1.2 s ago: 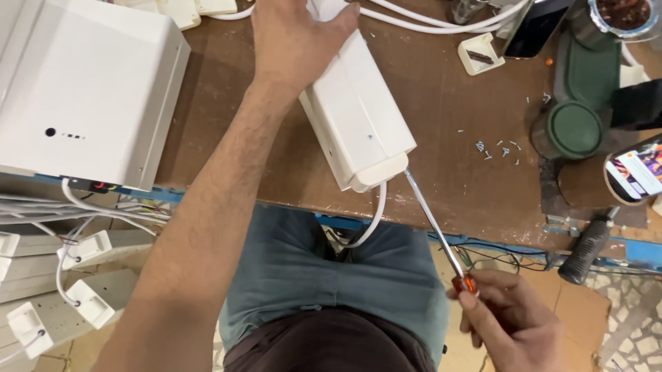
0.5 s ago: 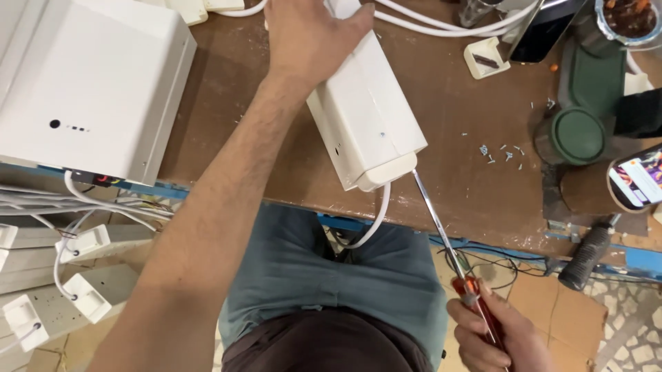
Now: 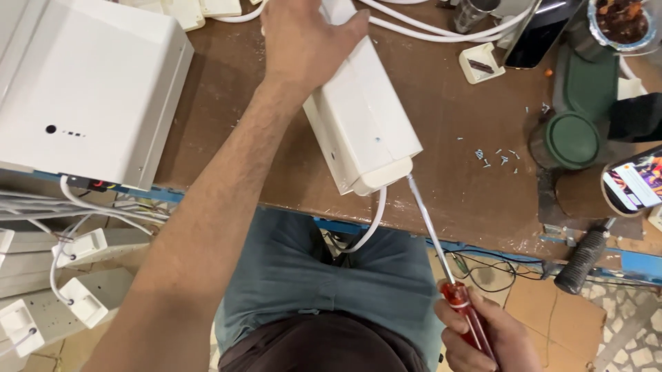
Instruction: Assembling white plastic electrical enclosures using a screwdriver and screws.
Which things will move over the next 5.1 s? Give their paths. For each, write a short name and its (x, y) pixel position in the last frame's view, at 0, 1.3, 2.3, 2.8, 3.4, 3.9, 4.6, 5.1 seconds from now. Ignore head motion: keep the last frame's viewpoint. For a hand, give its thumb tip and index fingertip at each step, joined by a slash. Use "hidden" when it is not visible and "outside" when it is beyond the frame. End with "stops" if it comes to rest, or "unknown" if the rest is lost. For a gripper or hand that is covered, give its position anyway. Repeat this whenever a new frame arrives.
red-handled screwdriver: (448, 273) (446, 268) (456, 268) (459, 269) (464, 269) (467, 292) (417, 286) (406, 280)
left hand: (362, 19)/outside (359, 21)/outside (358, 21)/outside (358, 23)/outside (357, 22)/outside (358, 23)/(335, 3) (357, 23)/outside (355, 19)/outside
right hand: (474, 297)/(445, 291) (472, 293)/(443, 290) (473, 295)/(464, 283) (472, 297)/(476, 278) (482, 286)/(464, 277) (466, 320)/(469, 308) (429, 322)/(434, 306) (417, 314)/(425, 300)

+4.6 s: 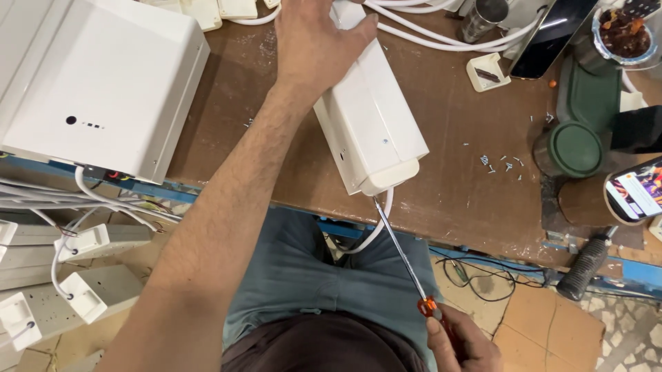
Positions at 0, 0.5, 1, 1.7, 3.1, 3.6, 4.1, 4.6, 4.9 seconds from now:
red-handled screwdriver: (419, 286) (409, 280) (410, 283) (409, 281) (404, 277) (401, 280) (404, 281) (402, 279) (441, 288)
left hand: (371, 24)/outside (368, 20)/outside (366, 19)/outside (364, 21)/outside (360, 21)/outside (361, 18)/outside (362, 18)/outside (358, 15)/outside (360, 20)/outside
right hand: (430, 323)/(435, 307) (419, 314)/(427, 300) (430, 310)/(410, 301) (428, 294)/(422, 291) (425, 298)/(425, 290) (417, 300)/(419, 285) (413, 307)/(415, 290) (412, 307)/(408, 293) (437, 320)/(450, 297)

